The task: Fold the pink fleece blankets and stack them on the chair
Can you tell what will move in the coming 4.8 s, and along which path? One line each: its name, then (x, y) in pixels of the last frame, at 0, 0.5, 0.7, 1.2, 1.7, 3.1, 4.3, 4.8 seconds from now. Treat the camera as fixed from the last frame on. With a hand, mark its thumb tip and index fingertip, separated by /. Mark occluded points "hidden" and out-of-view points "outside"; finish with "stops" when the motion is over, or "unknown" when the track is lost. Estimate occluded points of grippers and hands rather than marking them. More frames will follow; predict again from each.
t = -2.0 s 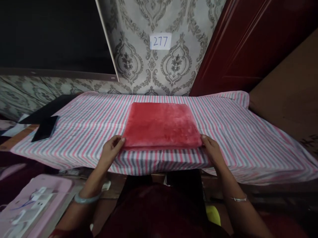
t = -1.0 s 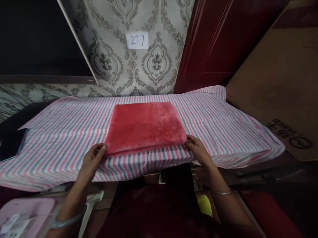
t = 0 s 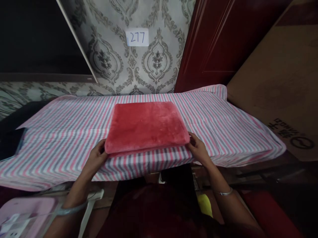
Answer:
left hand: (116, 149)/(111, 143) (106, 149)/(105, 144) (111, 149)/(111, 147) (111, 148)/(108, 150) (118, 125)/(116, 129) (118, 106)/(117, 105) (114, 110)/(111, 108) (113, 150)/(116, 143)
right hand: (186, 143)/(185, 133) (191, 140)/(187, 135) (184, 139)/(183, 137) (184, 140)/(185, 140) (176, 121)/(179, 129) (166, 102)/(166, 104) (173, 110)/(175, 107) (179, 138)/(180, 127)

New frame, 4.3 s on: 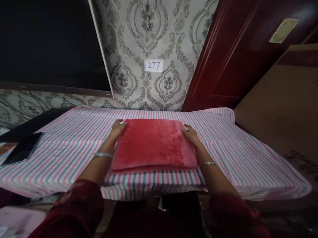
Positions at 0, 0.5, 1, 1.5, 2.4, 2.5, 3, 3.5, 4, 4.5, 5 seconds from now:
left hand: (126, 124)/(123, 122) (121, 165)/(125, 158) (117, 165)/(124, 159) (117, 172)/(123, 160) (109, 155)/(114, 147) (123, 145)/(125, 136) (148, 130)/(141, 123) (146, 129)/(140, 123) (145, 128)/(139, 122) (156, 136)/(153, 126) (156, 139)/(154, 130)
right hand: (182, 129)/(184, 126) (188, 161)/(189, 148) (192, 167)/(187, 155) (191, 169)/(187, 154) (200, 161)/(195, 150) (196, 148)/(191, 138) (164, 130)/(166, 123) (164, 130)/(166, 124) (165, 129)/(166, 123) (159, 130)/(156, 124) (158, 134)/(156, 128)

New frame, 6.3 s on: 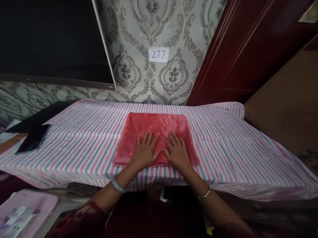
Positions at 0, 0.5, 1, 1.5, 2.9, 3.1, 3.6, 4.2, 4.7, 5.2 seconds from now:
right hand: (164, 148)/(163, 138) (176, 148)/(175, 138) (179, 147)/(177, 140) (162, 119)/(162, 114) (169, 118)/(170, 116) (169, 118)/(170, 116) (170, 118)/(171, 117) (170, 118)/(171, 116) (160, 130)/(160, 122) (160, 132)/(160, 124)

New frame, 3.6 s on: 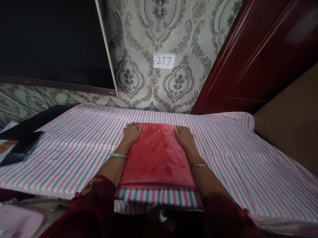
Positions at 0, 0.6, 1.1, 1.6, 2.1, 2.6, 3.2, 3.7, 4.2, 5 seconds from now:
pink fleece blanket: (157, 154) (157, 154) (157, 154) (157, 154) (157, 154) (157, 154) (157, 154) (157, 154) (159, 155) (162, 146)
left hand: (142, 125)/(139, 125) (142, 125)/(139, 124) (159, 144)/(156, 132) (159, 146)/(157, 134) (162, 155)/(158, 142) (162, 165)/(159, 148) (137, 180)/(139, 162) (119, 177)/(132, 166) (179, 187)/(188, 168) (196, 121)/(197, 118)
right hand: (175, 128)/(175, 127) (175, 128)/(175, 126) (164, 143)/(164, 133) (164, 144)/(164, 135) (164, 155)/(165, 143) (164, 161)/(165, 147) (192, 182)/(191, 165) (202, 183)/(198, 165) (205, 181)/(201, 162) (202, 173)/(193, 166)

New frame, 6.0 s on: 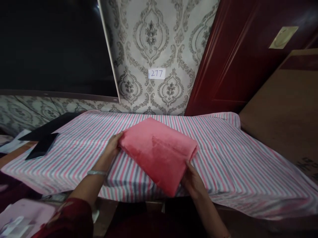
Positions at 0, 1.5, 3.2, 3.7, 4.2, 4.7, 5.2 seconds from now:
pink fleece blanket: (160, 153) (154, 147) stops
left hand: (125, 132)/(124, 135) (121, 154)/(115, 159) (134, 122)/(132, 120) (132, 123)/(131, 121) (134, 125)/(134, 117) (143, 117)/(141, 113) (154, 132)/(153, 127)
right hand: (184, 158)/(178, 156) (193, 162)/(191, 163) (180, 126)/(181, 130) (180, 127)/(180, 127) (180, 129)/(181, 123) (175, 122)/(178, 117) (162, 131)/(163, 127)

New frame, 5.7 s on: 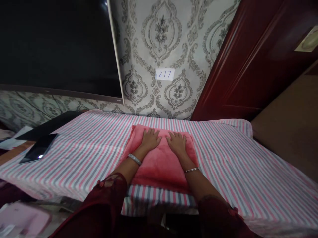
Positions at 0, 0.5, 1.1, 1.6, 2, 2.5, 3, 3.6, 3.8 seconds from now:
left hand: (160, 137)/(158, 131) (146, 134)/(145, 128) (146, 136)/(144, 130) (155, 146)/(154, 137) (160, 163)/(160, 151) (160, 163)/(161, 150) (125, 161)/(124, 151) (124, 161)/(119, 169) (126, 161)/(120, 165)
right hand: (168, 137)/(169, 133) (178, 141)/(179, 135) (178, 144)/(179, 137) (171, 149)/(170, 140) (164, 161)/(162, 150) (164, 160)/(163, 150) (200, 178)/(202, 167) (203, 182)/(200, 177) (199, 178)/(199, 174)

